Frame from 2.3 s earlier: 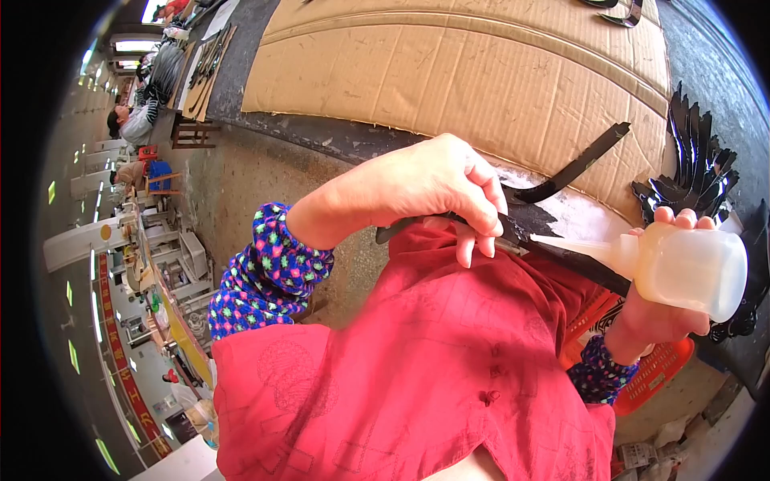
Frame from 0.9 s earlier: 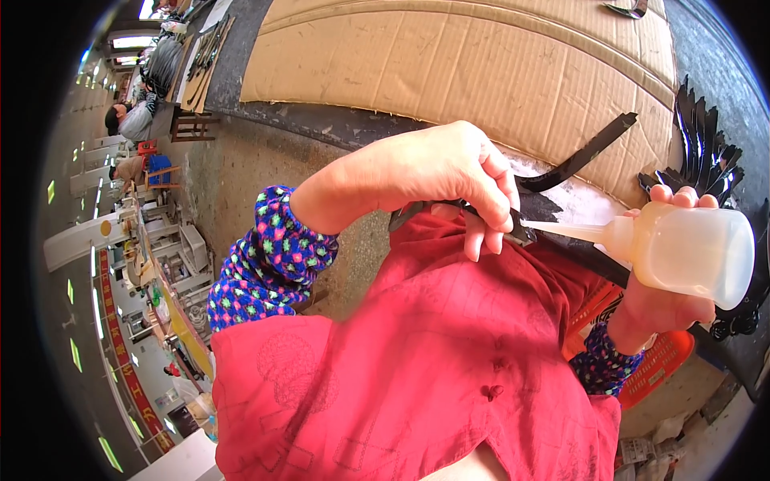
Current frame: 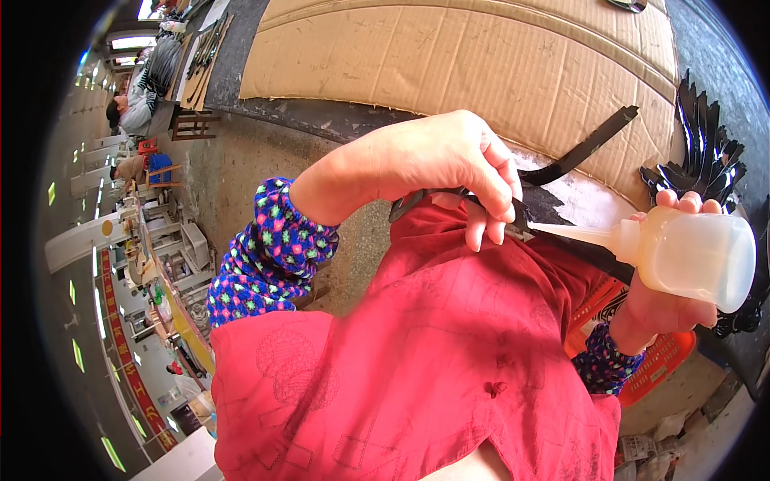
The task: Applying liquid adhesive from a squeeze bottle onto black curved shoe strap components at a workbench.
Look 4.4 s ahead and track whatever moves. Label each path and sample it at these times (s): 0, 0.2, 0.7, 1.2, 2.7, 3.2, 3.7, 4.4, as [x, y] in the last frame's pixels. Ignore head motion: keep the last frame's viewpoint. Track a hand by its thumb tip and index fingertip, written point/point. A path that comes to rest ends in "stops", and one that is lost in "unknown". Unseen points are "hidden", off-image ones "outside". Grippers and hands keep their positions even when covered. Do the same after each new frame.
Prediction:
translucent glue squeeze bottle: hidden [685, 255] [682, 260] [686, 253] [661, 239] [640, 168] [569, 93] [564, 96]
black curved shoe strap: [436, 194] [436, 193] [436, 192] [420, 200] [433, 179] [446, 130] [413, 127] [411, 134]
left hand: [514, 214]/[511, 209] [513, 215]/[510, 210] [518, 213]/[511, 209] [511, 223]/[504, 218] [502, 183]/[496, 178] [446, 125]/[436, 122] [414, 118]/[413, 84] [408, 128]/[412, 95]

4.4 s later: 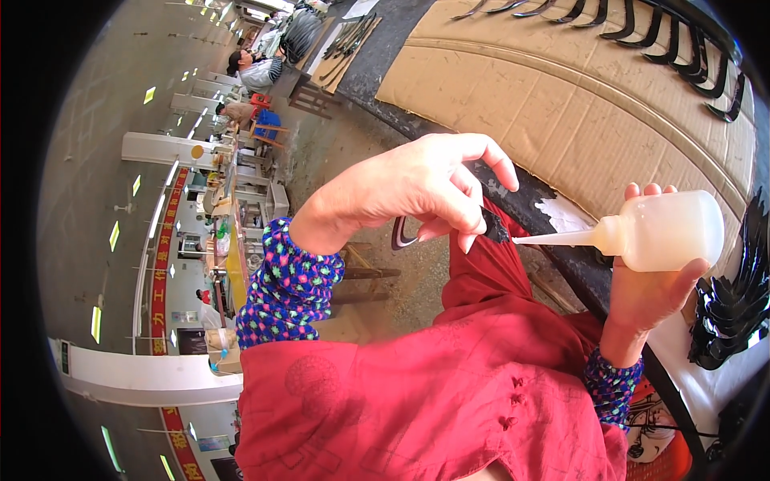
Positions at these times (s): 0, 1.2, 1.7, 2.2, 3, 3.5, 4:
translucent glue squeeze bottle: [663, 231] [735, 372] [735, 364] [738, 360] [736, 376] [736, 347] [713, 436]
black curved shoe strap: [491, 225] outside outside outside stops
crumpled orange rag: outside outside outside outside outside [547, 93] [638, 232]
left hand: [482, 226]/[504, 185] outside outside [585, 29]/[579, 25] outside [487, 78]/[501, 73] [595, 250]/[615, 203]
right hand: [712, 268]/[681, 191] [736, 387]/[754, 337] unknown

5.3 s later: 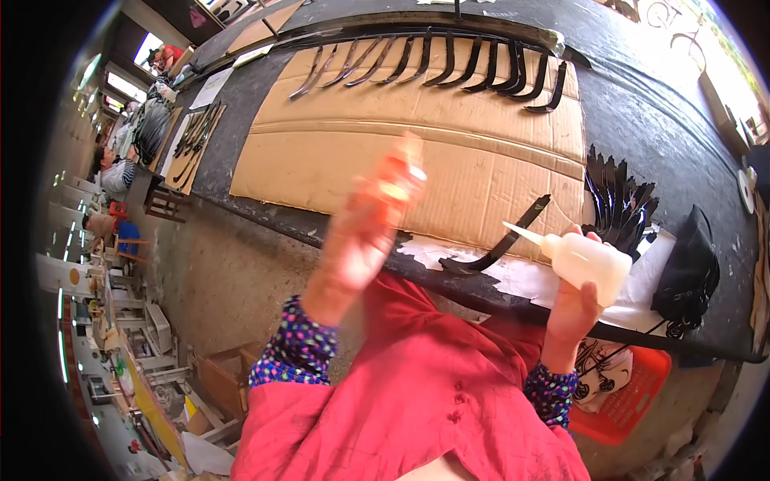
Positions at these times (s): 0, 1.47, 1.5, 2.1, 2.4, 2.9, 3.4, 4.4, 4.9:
translucent glue squeeze bottle: [590, 265] [665, 277] [665, 276] [669, 287] [668, 290] [658, 297] [645, 303] [639, 305] [633, 302]
black curved shoe strap: [504, 244] [504, 244] [504, 244] [529, 243] [509, 280] [495, 280] [484, 297] stops
crumpled orange rag: [395, 178] [232, 158] stops
left hand: [380, 192]/[382, 173] [320, 144]/[312, 141] [371, 149]/[368, 147] [521, 244]/[521, 237] [499, 271]/[504, 258] [489, 280]/[483, 292] [480, 292]/[475, 292] [485, 291]/[480, 288] [487, 290]/[484, 289]
right hand: [597, 286]/[606, 238] [678, 300]/[673, 257] [676, 296]/[674, 258] [684, 317]/[681, 262] [686, 321]/[679, 257] [677, 344]/[668, 258] [665, 342]/[663, 258] [657, 340]/[656, 263] [646, 333]/[651, 258]

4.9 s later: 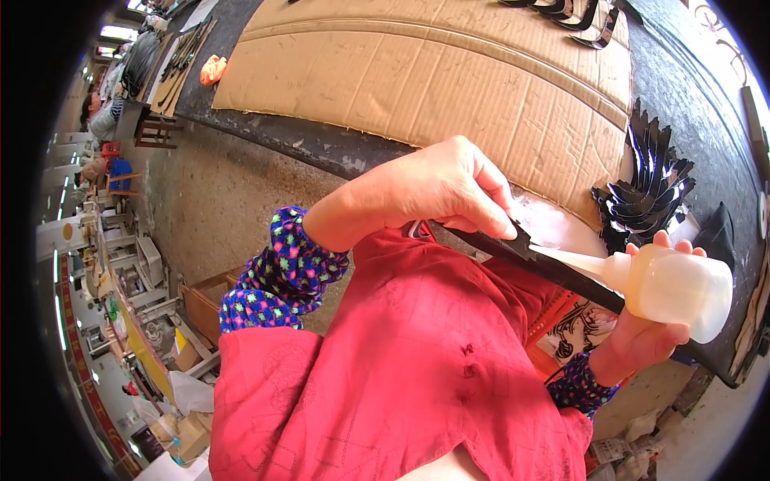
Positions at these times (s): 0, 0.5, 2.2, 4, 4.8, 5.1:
translucent glue squeeze bottle: [673, 290] [672, 287] [670, 267] [661, 280] stops
right hand: [684, 335]/[695, 244] [689, 334]/[692, 241] [697, 304]/[687, 226] [683, 316]/[677, 242] [688, 323]/[683, 247] [687, 315]/[680, 242]

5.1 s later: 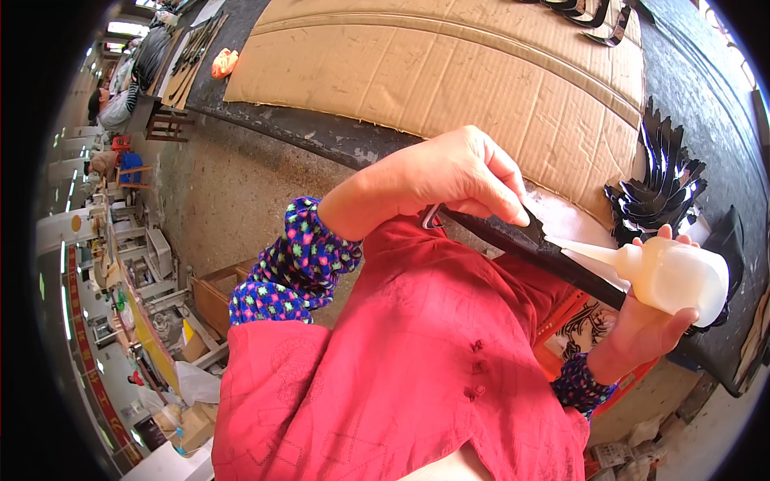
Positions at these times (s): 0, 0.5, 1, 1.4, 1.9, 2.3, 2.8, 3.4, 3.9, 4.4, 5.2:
translucent glue squeeze bottle: [675, 278] [676, 268] [690, 275] [698, 279] [705, 268] [712, 255] [717, 313] [702, 329] [706, 313] [693, 267] [682, 267]
black curved shoe strap: [526, 226] [529, 233] [417, 36] [366, 3] outside outside outside outside outside hidden hidden
black curved shoe strap: hidden hidden hidden hidden hidden hidden hidden [656, 177] [566, 175] [508, 211] [509, 217]
left hand: [522, 219]/[516, 215] [525, 228]/[519, 221] [434, 24]/[424, 49] outside outside outside [613, 118]/[612, 111] [674, 179]/[664, 150] [596, 160]/[599, 159] [502, 214]/[501, 220] [507, 214]/[506, 217]
right hand: [697, 316]/[692, 242] [701, 305]/[691, 233] [707, 311]/[702, 251] [709, 313]/[709, 261] [710, 265]/[723, 246] [724, 284]/[723, 238] [719, 359]/[734, 298] [703, 368]/[718, 316] [711, 356]/[723, 288] [712, 318]/[709, 228] [699, 312]/[700, 227]

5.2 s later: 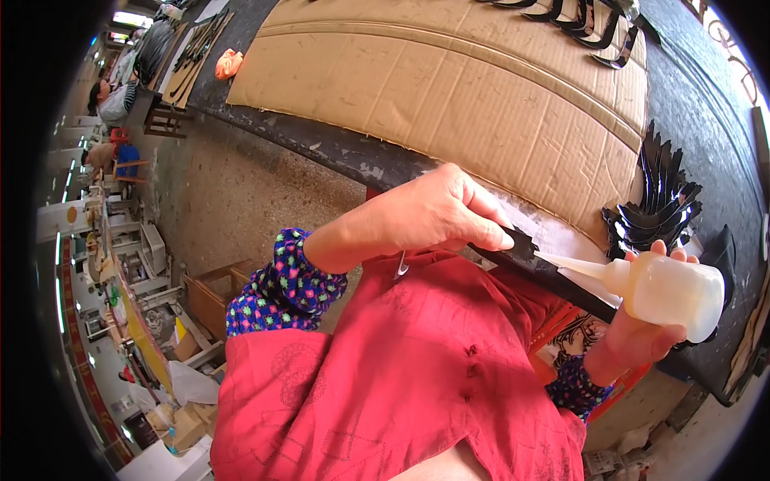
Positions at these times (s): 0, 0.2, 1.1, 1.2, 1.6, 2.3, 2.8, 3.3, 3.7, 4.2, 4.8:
right hand: [681, 335]/[689, 254] [686, 357]/[692, 255] [688, 337]/[690, 252] [687, 335]/[689, 250] [684, 332]/[687, 250] [682, 334]/[687, 251] [681, 338]/[685, 254] [678, 340]/[684, 258] [673, 339]/[679, 260] [679, 337]/[682, 258] [679, 335]/[682, 258]

